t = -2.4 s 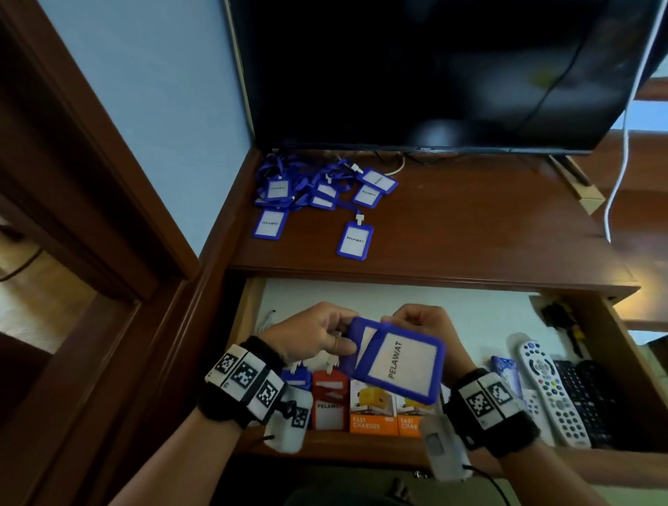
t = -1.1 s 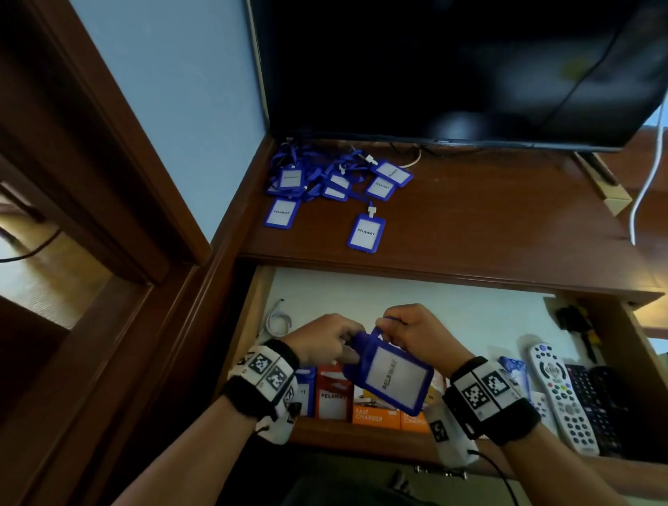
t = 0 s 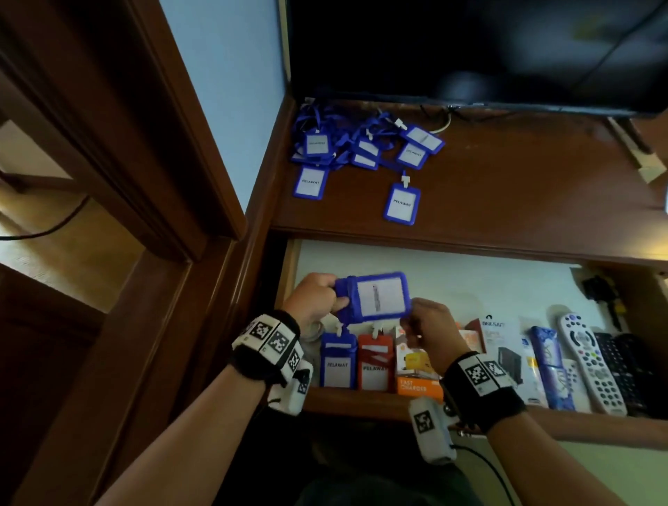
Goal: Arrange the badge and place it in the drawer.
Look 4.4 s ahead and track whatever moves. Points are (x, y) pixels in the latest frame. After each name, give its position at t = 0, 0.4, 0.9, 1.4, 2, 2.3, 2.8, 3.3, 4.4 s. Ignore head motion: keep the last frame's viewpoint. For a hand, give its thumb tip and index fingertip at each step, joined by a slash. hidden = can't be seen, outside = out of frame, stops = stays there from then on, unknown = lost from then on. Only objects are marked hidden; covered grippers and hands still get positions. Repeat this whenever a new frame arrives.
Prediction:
blue PELAWAT badge with lanyard: (374, 297) (347, 363) (349, 366) (343, 365) (346, 376) (348, 384) hidden hidden hidden
blue PELAWAT badge with lanyard: (402, 204) (402, 204) (402, 202) (419, 236) (438, 272) (431, 271) (493, 309) (470, 280) (484, 351)
left hand: (343, 303)/(350, 297) (348, 334)/(342, 337) (359, 337)/(350, 336) (341, 341)/(353, 322) (397, 250)/(404, 268) (424, 258)/(422, 235) (503, 291)/(536, 254) (465, 275)/(457, 225) (472, 357)/(474, 340)
right hand: (405, 312)/(399, 317) (419, 249)/(415, 250) (385, 246)/(400, 201) (423, 254)/(424, 238) (449, 288)/(447, 286) (462, 314)/(445, 286) (585, 250)/(538, 234) (503, 306)/(491, 283) (512, 354)/(509, 355)

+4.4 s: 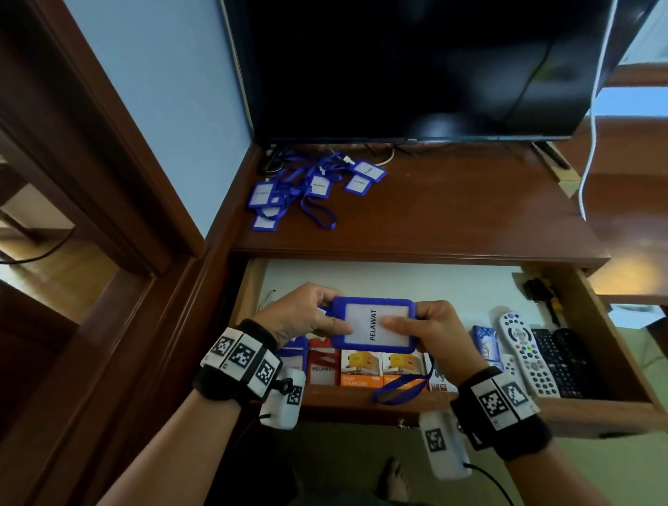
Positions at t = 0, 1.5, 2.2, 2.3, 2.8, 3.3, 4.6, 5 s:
blue PELAWAT badge with lanyard: (373, 324) (380, 292) (362, 360) (361, 379) (370, 329) (366, 302) (319, 357) (318, 355)
blue PELAWAT badge with lanyard: (358, 185) (358, 185) (358, 185) (358, 185) (358, 185) (358, 185) (356, 183) (363, 200)
left hand: (353, 325)/(356, 312) (358, 303)/(361, 285) (351, 352)/(353, 340) (344, 368)/(352, 356) (355, 320)/(354, 315) (344, 307)/(351, 302) (326, 344)/(329, 335) (336, 330)/(335, 322)
right hand: (383, 320)/(385, 323) (382, 321)/(390, 333) (363, 345)/(374, 357) (360, 355)/(373, 362) (372, 311)/(370, 326) (368, 312)/(363, 324) (345, 203)/(355, 180) (339, 226)/(360, 204)

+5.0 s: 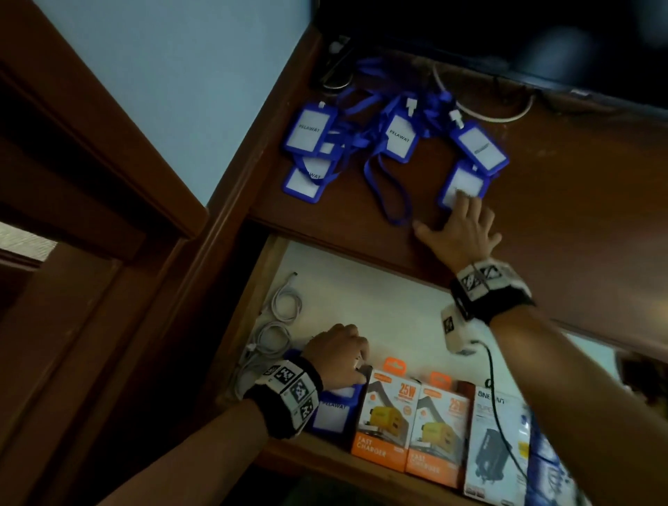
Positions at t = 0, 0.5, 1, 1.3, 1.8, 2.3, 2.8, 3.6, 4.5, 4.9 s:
blue PELAWAT badge with lanyard: (463, 188) (473, 262) (555, 289) (576, 348) outside (604, 422) outside (485, 465) (464, 505) (450, 448)
left hand: (365, 376)/(366, 357) (380, 349)/(383, 348) (418, 323)/(409, 281) (486, 325)/(495, 285) (446, 328)/(441, 302) (552, 347)/(548, 364) (541, 476)/(537, 434) (448, 386)/(434, 343) (416, 443)/(412, 437) (401, 389)/(402, 382)
right hand: (414, 225)/(457, 194) (461, 304)/(469, 276) (568, 295)/(566, 288) (616, 355)/(603, 339) outside (566, 437)/(579, 400) (605, 480)/(581, 417) (493, 440)/(490, 460) (485, 442)/(469, 446) (487, 432)/(473, 459)

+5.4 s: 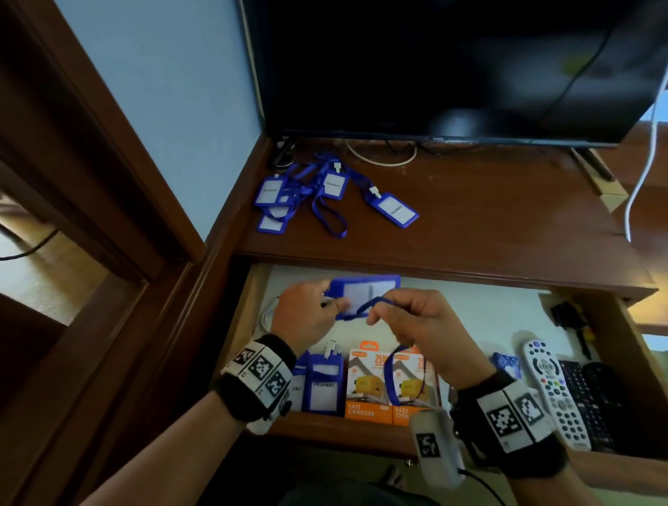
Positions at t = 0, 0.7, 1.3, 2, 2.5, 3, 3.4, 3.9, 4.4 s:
blue PELAWAT badge with lanyard: (363, 295) (358, 289) (347, 314) (384, 294) (405, 288) (318, 326) (278, 355) (282, 369) (294, 377)
blue PELAWAT badge with lanyard: (396, 210) (396, 210) (396, 210) (396, 210) (396, 210) (396, 210) (394, 208) (395, 235) (406, 254)
left hand: (350, 298)/(341, 300) (334, 289)/(343, 277) (332, 311)/(330, 311) (353, 294)/(361, 284) (363, 301)/(374, 293) (296, 324)/(297, 328) (287, 341)/(281, 344) (299, 359)/(295, 347) (330, 343)/(321, 322)
right hand: (380, 304)/(373, 322) (359, 316)/(370, 339) (346, 326)/(359, 353) (373, 313)/(379, 314) (379, 321)/(381, 333) (409, 295)/(404, 304) (397, 219)/(399, 202) (373, 267)/(404, 235) (411, 276)/(410, 265)

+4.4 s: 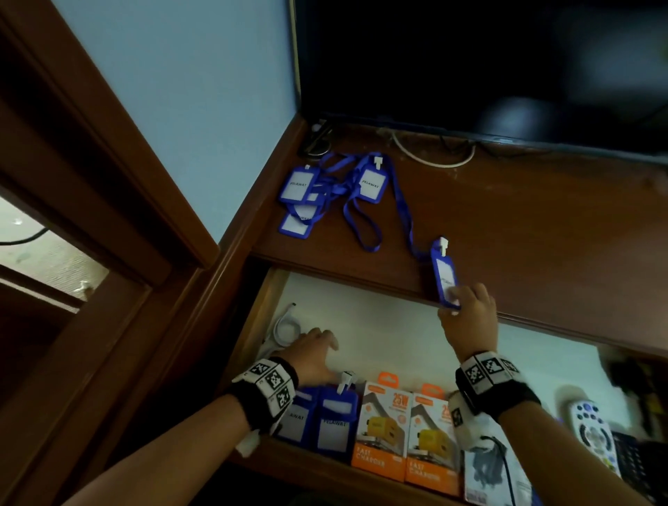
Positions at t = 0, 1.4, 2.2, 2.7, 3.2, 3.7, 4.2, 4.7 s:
blue PELAWAT badge with lanyard: (447, 281) (480, 346) (433, 400) (368, 295) (398, 442) (397, 334) (368, 419) (413, 436)
left hand: (346, 379)/(338, 349) (466, 339)/(453, 299) (400, 384)/(402, 370) (339, 298)/(340, 294) (369, 400)/(366, 394) (366, 334)/(374, 322) (349, 388)/(344, 383) (372, 398)/(375, 398)
right hand: (450, 313)/(452, 300) (488, 362)/(480, 358) (448, 383)/(463, 406) (405, 368)/(400, 391) (401, 368)/(406, 384) (391, 357)/(395, 387) (365, 391)/(379, 419) (389, 391)/(404, 409)

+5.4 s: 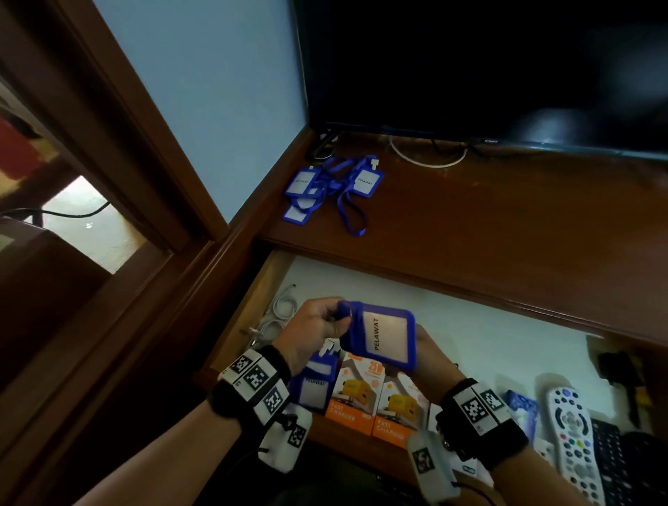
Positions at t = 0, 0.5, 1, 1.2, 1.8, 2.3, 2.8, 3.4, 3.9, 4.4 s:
blue PELAWAT badge with lanyard: (378, 334) (300, 366) (306, 364) (305, 368) (322, 367) stops
blue PELAWAT badge with lanyard: (365, 182) (365, 182) (365, 182) (365, 180) (394, 227) (410, 264) (380, 288) (376, 322) (394, 305) (432, 338)
left hand: (351, 320)/(363, 314) (306, 348)/(302, 351) (322, 358)/(318, 349) (320, 363)/(324, 347) (336, 344)/(335, 327) (363, 298)/(359, 295) (373, 272)/(374, 260) (371, 295)/(382, 280) (374, 282)/(376, 268) (401, 321)/(394, 276)
right hand: (374, 335)/(370, 344) (393, 270)/(391, 284) (363, 199)/(372, 185) (361, 200)/(366, 185) (384, 244)/(399, 239) (418, 284)/(426, 266) (371, 312)/(389, 272) (398, 262)/(385, 287) (400, 311)/(406, 299) (445, 332)/(447, 347)

